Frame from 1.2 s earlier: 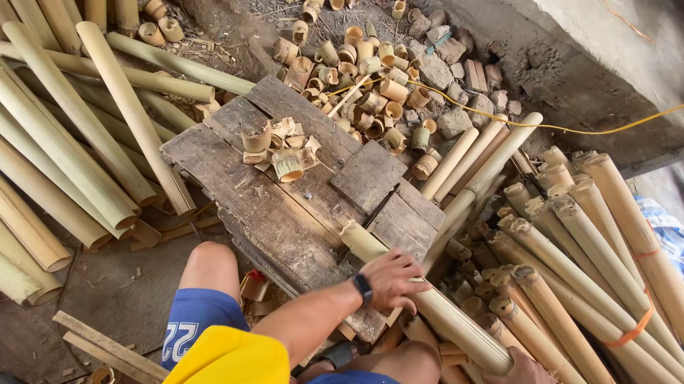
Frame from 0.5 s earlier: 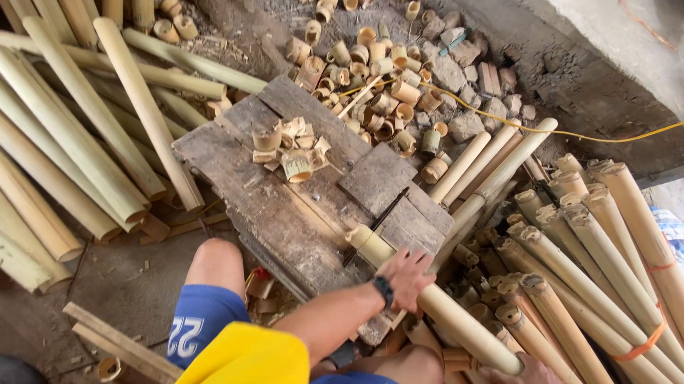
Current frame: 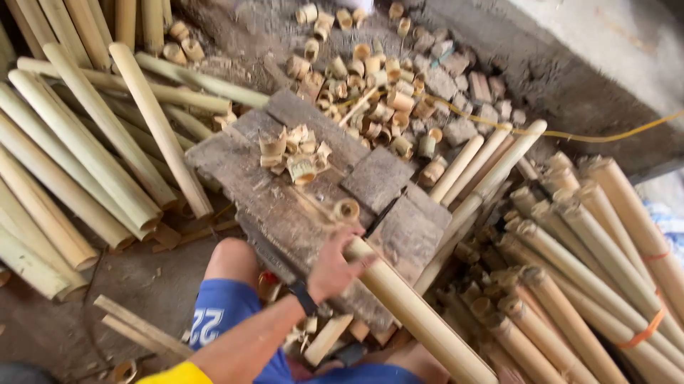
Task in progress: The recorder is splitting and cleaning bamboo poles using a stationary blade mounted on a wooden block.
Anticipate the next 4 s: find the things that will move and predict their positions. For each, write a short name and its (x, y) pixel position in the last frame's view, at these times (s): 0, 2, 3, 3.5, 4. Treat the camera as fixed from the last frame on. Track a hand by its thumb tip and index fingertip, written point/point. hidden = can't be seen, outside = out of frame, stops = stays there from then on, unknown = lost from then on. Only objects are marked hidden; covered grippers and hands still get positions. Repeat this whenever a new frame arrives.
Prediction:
bamboo pole: (422, 315) (488, 311) (435, 303) (441, 304) (432, 291)
left hand: (378, 265)/(363, 234) (434, 281)/(450, 215) (412, 309)/(425, 274) (419, 311)/(423, 263) (426, 303)/(433, 271)
right hand: (480, 369)/(486, 365) outside/(474, 381) (468, 353)/(484, 323) (473, 353)/(487, 321) (467, 345)/(491, 332)

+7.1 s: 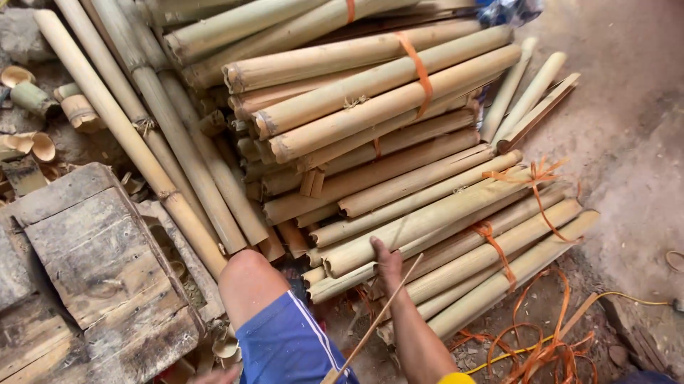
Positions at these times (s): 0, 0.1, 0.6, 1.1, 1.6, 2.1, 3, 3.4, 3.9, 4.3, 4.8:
bamboo pole: (427, 221) (430, 216) (362, 242) (240, 300) (255, 297) (260, 314) (234, 342) (246, 328) (231, 286) (246, 253) (245, 245)
thin bamboo measuring stick: (400, 235) (435, 192) (415, 252) (385, 343) (362, 348) outside (244, 328) (250, 319) (225, 275) (238, 243) hidden
long flat bamboo strip: (376, 320) (376, 320) (376, 320) outside (249, 373) stops
right hand: (373, 235)/(381, 242) (383, 232)/(382, 243) (507, 281)/(504, 286) outside outside outside (252, 331)/(246, 315) (249, 359)/(223, 318) (311, 268)/(298, 232) (331, 231)/(314, 189) (324, 222)/(321, 178)

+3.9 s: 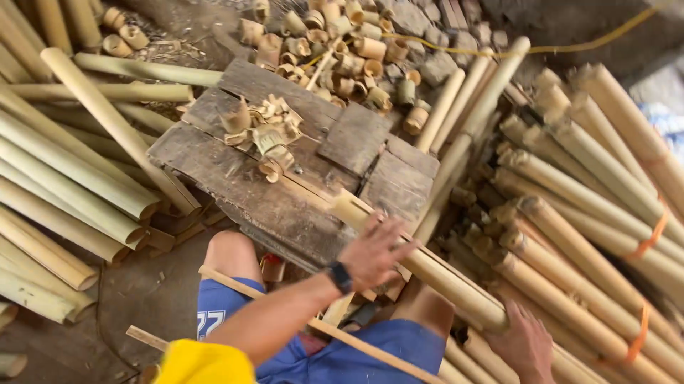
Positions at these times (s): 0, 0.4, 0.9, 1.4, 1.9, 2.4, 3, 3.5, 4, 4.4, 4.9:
bamboo pole: (449, 283) (448, 273) (446, 267) (449, 261) (447, 256) (432, 279) (404, 304) (440, 317) (420, 280) (407, 258) (444, 272)
thin bamboo measuring stick: (454, 274) (452, 263) hidden hidden hidden hidden (405, 294) (440, 313) (421, 277) (410, 256) (448, 260)
left hand: (400, 273)/(415, 240) (408, 267)/(421, 236) (404, 260)/(416, 233) (416, 266)/(415, 234) (417, 258)/(422, 227) (400, 249)/(385, 225) (339, 253)/(320, 241) (330, 245)/(318, 243) (444, 276)/(441, 224) (412, 239)/(408, 235) (412, 269)/(419, 239)
right hand: (482, 332)/(500, 304) (498, 327)/(517, 291) (499, 316)/(526, 290) (502, 314)/(528, 295) (506, 295)/(525, 291) (505, 289)/(514, 301) (479, 329)/(477, 319) unknown

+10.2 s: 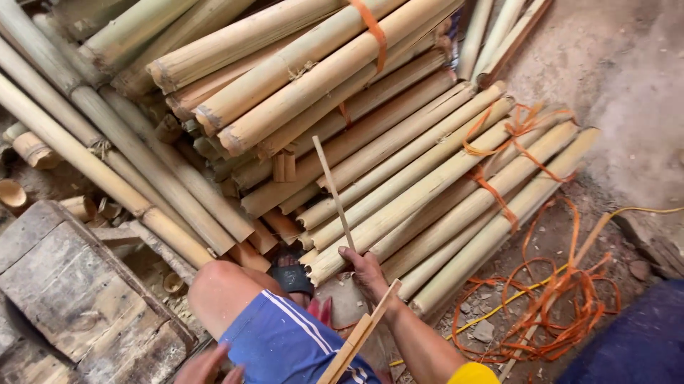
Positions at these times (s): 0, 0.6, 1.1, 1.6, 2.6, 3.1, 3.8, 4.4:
bamboo pole: (411, 199) (320, 227) (235, 295) (252, 307) outside (214, 290) (214, 276) (210, 267)
thin bamboo measuring stick: (336, 197) (409, 218) outside outside (189, 380) (202, 279) (203, 263) hidden
left hand: (257, 345)/(236, 320) (167, 316)/(173, 286) outside outside outside (186, 341)/(142, 329) (191, 324)/(152, 303) (198, 315)/(162, 287)
right hand: (342, 251)/(341, 262) (448, 257)/(443, 254) outside outside (252, 349)/(211, 333) (277, 271)/(246, 234) (277, 255)/(266, 205) (275, 242)/(277, 193)

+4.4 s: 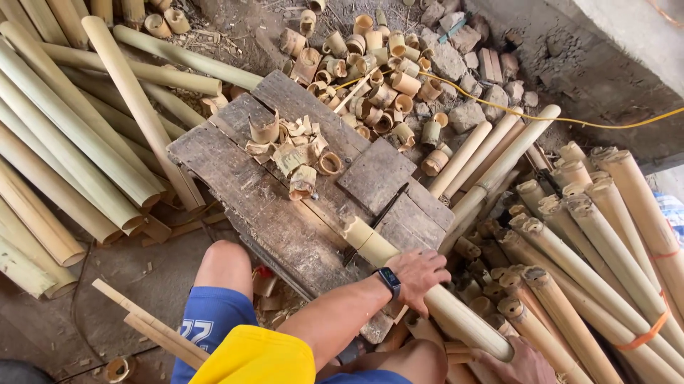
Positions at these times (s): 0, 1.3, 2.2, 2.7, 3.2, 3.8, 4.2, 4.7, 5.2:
bamboo pole: (440, 301) (380, 338) (424, 369) outside (415, 307) (442, 317) (443, 311) (443, 306) (437, 300)
thin bamboo measuring stick: hidden (381, 328) (425, 362) (421, 329) (419, 303) (448, 306) hidden hidden hidden
left hand: (421, 310)/(433, 277) (284, 261)/(263, 226) (275, 255)/(270, 253) (467, 349)/(469, 286) (433, 299)/(423, 296) (403, 307)/(428, 281) (411, 308)/(432, 274) (421, 313)/(430, 282) (423, 314)/(441, 281)
right hand: (476, 353)/(503, 340) (412, 349)/(416, 338) (450, 367)/(437, 355) outside/(538, 368) (456, 380)/(481, 354) (462, 362)/(487, 332) (470, 358)/(488, 326) (470, 353)/(495, 329) (484, 347)/(492, 336)

